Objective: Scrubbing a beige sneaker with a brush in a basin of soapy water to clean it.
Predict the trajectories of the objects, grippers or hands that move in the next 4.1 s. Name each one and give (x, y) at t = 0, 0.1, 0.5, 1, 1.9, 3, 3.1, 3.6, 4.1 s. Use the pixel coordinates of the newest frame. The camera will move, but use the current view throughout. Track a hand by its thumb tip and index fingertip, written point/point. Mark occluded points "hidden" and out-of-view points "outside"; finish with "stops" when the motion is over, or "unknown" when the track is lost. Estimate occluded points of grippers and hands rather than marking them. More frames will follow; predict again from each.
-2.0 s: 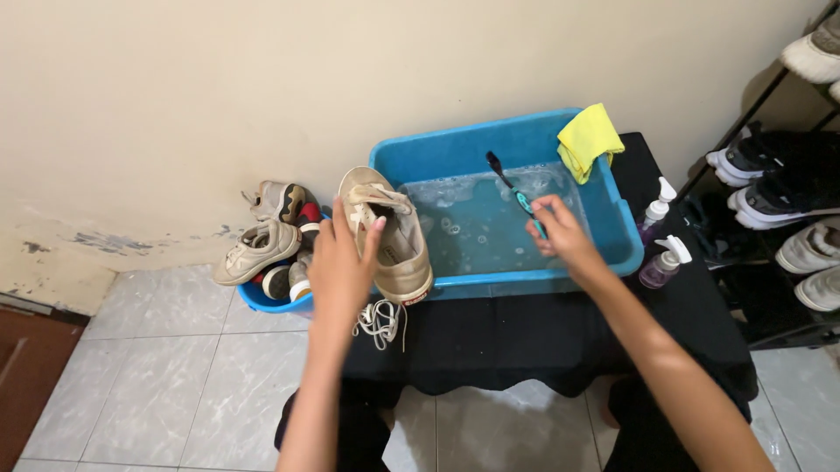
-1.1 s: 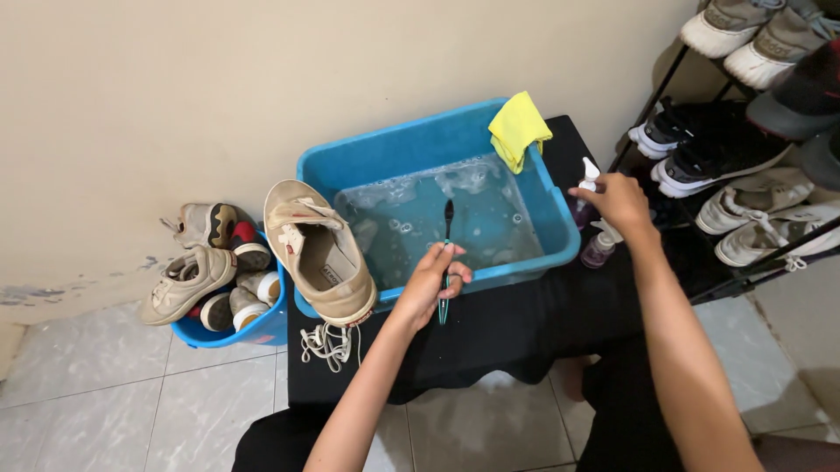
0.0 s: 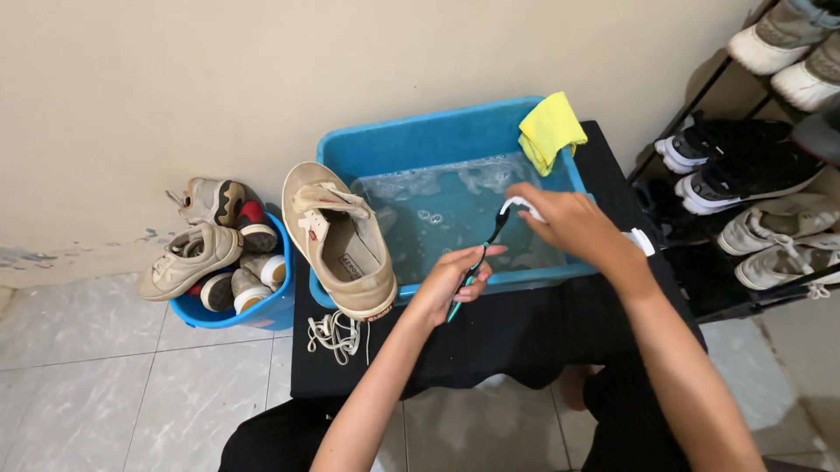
beige canvas sneaker with red label: (339, 241) (339, 241) (339, 241) (339, 241) (339, 241) (339, 241) (341, 242) (333, 238) (417, 240)
black and teal toothbrush: (479, 262) (479, 264) (480, 262) (491, 251) (487, 229) (508, 211) (518, 214) (520, 219) (531, 178)
purple pump bottle with white top: (549, 220) (545, 221) (542, 218) (626, 148) (615, 209) stops
left hand: (482, 247)/(501, 247) (482, 247)/(501, 247) (484, 249)/(502, 247) (491, 255)/(503, 248) (484, 256)/(482, 223) (326, 224)/(276, 213) (316, 206)/(287, 214) (293, 212)/(304, 212) (384, 220)/(393, 214)
right hand: (525, 217)/(514, 198) (522, 217)/(515, 204) (521, 207)/(518, 200) (604, 140)/(618, 105) (602, 209)/(620, 178) (506, 216)/(506, 213) (521, 220)/(522, 222) (529, 225)/(528, 227) (537, 195)/(534, 181)

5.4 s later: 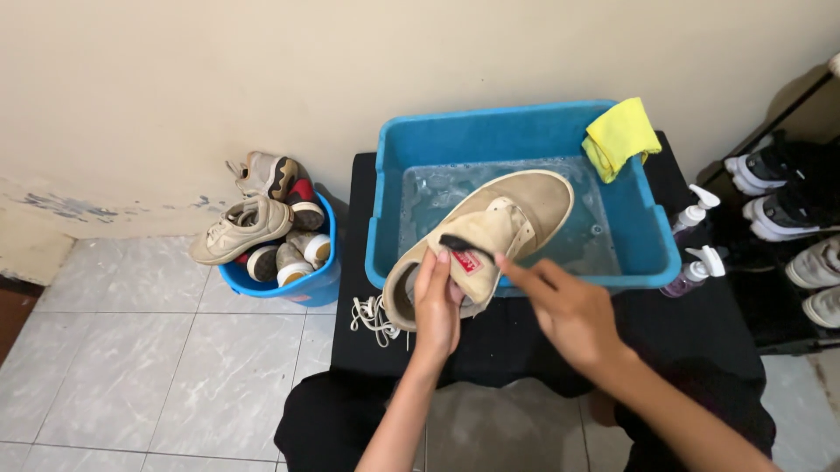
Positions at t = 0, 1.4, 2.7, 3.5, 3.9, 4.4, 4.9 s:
black and teal toothbrush: (493, 258) (495, 252) (534, 218) (503, 262) (514, 242) (523, 235) (522, 239)
right hand: (534, 279)/(507, 268) (534, 276)/(504, 259) (556, 249)/(533, 237) (544, 266)/(518, 261) (547, 256)/(526, 253) (557, 259)/(529, 248) (551, 256)/(529, 256)

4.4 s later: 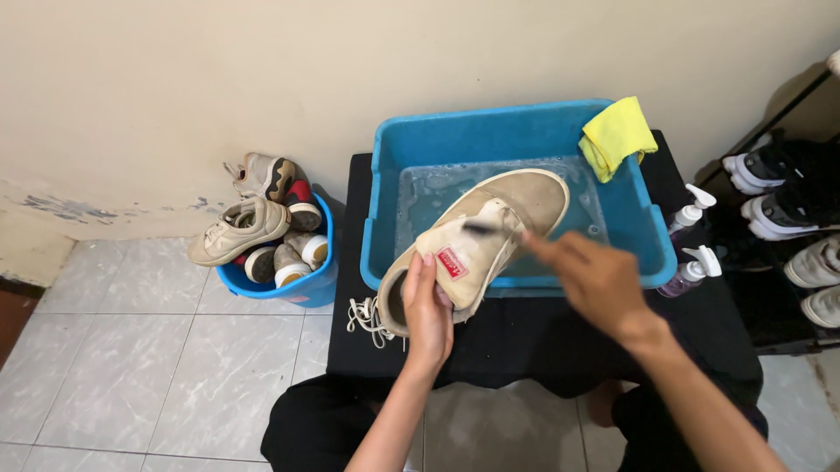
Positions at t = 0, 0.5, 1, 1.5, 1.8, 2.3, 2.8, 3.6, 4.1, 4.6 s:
black and teal toothbrush: (517, 236) (516, 239) (537, 230) (508, 269) (509, 268) (527, 220) (528, 232) (489, 261) (493, 255) (526, 232)
left hand: (431, 255)/(432, 234) (433, 257)/(432, 236) (433, 253)/(431, 233) (434, 255)/(434, 233) (434, 254)/(435, 232) (434, 258)/(431, 237) (432, 255)/(425, 240) (429, 258)/(428, 237) (434, 251)/(422, 229) (426, 250)/(409, 232)
right hand: (552, 260)/(523, 249) (546, 256)/(523, 257) (563, 251)/(546, 256) (545, 274)/(522, 278) (550, 271)/(532, 275) (550, 249)/(531, 246) (554, 255)/(530, 248) (535, 281)/(502, 267) (529, 276)/(496, 262) (566, 247)/(527, 237)

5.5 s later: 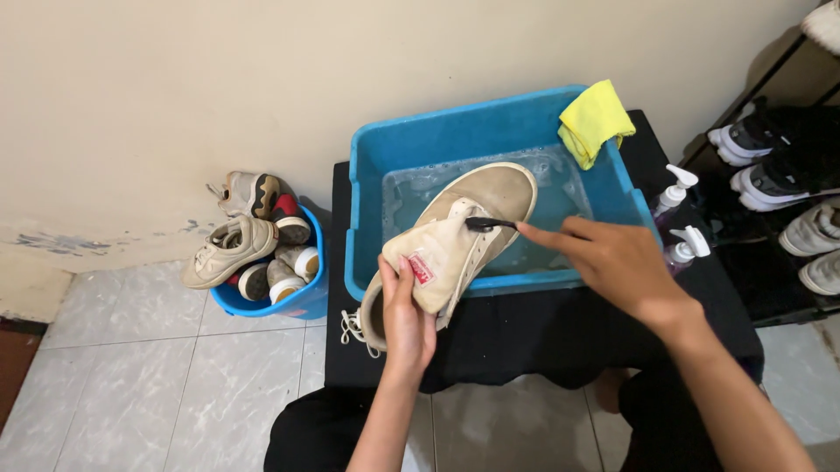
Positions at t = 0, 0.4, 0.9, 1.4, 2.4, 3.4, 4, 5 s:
black and teal toothbrush: (520, 227) (515, 208) (513, 231) (513, 249) (498, 243) (469, 264) (487, 245) (473, 272)
left hand: (400, 259)/(392, 237) (403, 250)/(387, 234) (437, 263)/(444, 261) (436, 263)/(434, 249) (436, 253)/(439, 240) (380, 241)/(437, 230) (357, 251)/(437, 228) (357, 252)/(441, 230)
right hand: (568, 238)/(531, 235) (547, 236)/(516, 216) (550, 254)/(518, 246) (551, 266)/(520, 261) (544, 270)/(507, 251) (521, 279)/(489, 270) (521, 275)/(490, 259) (505, 289)/(485, 279)

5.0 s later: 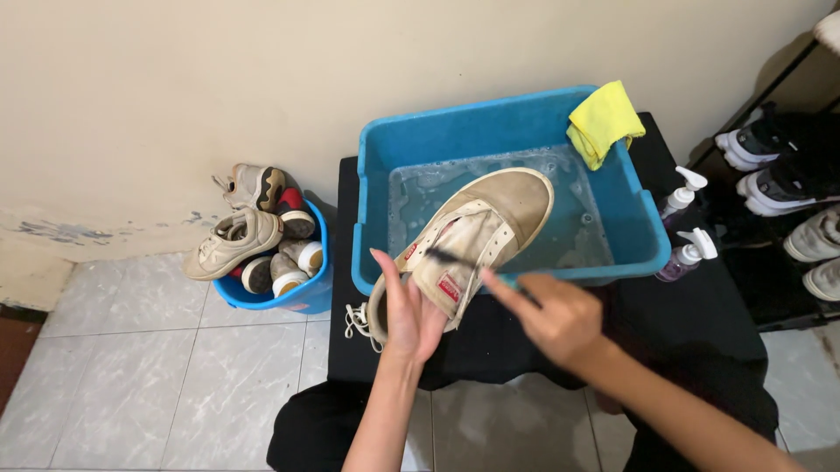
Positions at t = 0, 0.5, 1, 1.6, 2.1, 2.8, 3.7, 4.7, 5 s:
black and teal toothbrush: (483, 270) (503, 250) (491, 269) (506, 245) (470, 288) (476, 281) (519, 242) stops
left hand: (370, 246)/(452, 228) (366, 242)/(451, 225) (371, 249)/(452, 228) (366, 245)/(450, 226) (366, 242)/(449, 224) (366, 244)/(448, 225) (437, 250)/(437, 239) (427, 235)/(441, 228) (425, 239)/(445, 226)
right hand: (515, 288)/(494, 278) (530, 284)/(504, 270) (520, 286)/(501, 278) (534, 279)/(509, 264) (516, 305)/(481, 288) (517, 300)/(489, 285) (544, 277)/(520, 254) (560, 279)/(531, 257) (578, 261)/(522, 239)

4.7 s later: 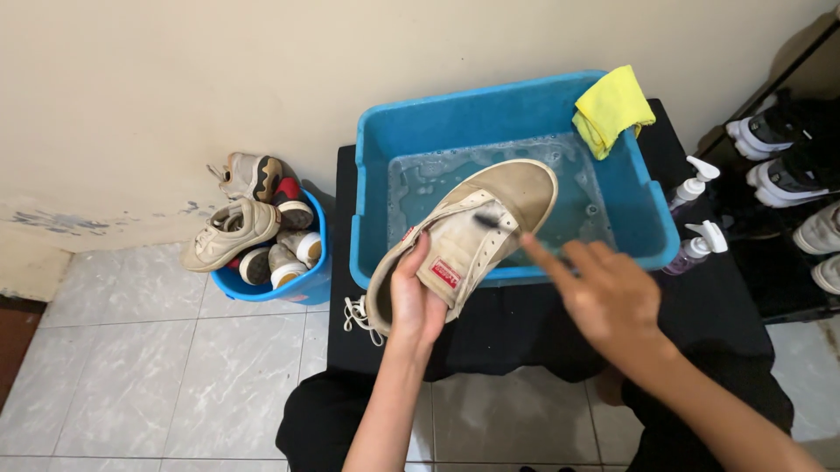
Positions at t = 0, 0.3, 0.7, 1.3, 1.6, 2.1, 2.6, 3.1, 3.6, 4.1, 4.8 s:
black and teal toothbrush: (522, 236) (520, 236) (509, 238) (539, 231) (518, 231) (518, 233) (528, 236) (532, 225) (511, 235) (473, 278) (481, 263)
left hand: (428, 229)/(442, 221) (426, 233)/(447, 219) (425, 234)/(449, 219) (429, 236)/(454, 222) (428, 230)/(457, 224) (426, 231)/(455, 223) (426, 235)/(456, 223) (427, 241)/(457, 222) (420, 238)/(447, 222) (416, 228)/(443, 213) (405, 228)/(451, 209)
right hand: (567, 274)/(537, 252) (585, 256)/(528, 233) (573, 248)/(517, 234) (611, 247)/(542, 232) (558, 263)/(526, 242) (559, 264)/(527, 243) (563, 260)/(534, 247) (584, 242)/(538, 230) (544, 263)/(515, 248) (519, 297)/(493, 286) (525, 283)/(490, 276)

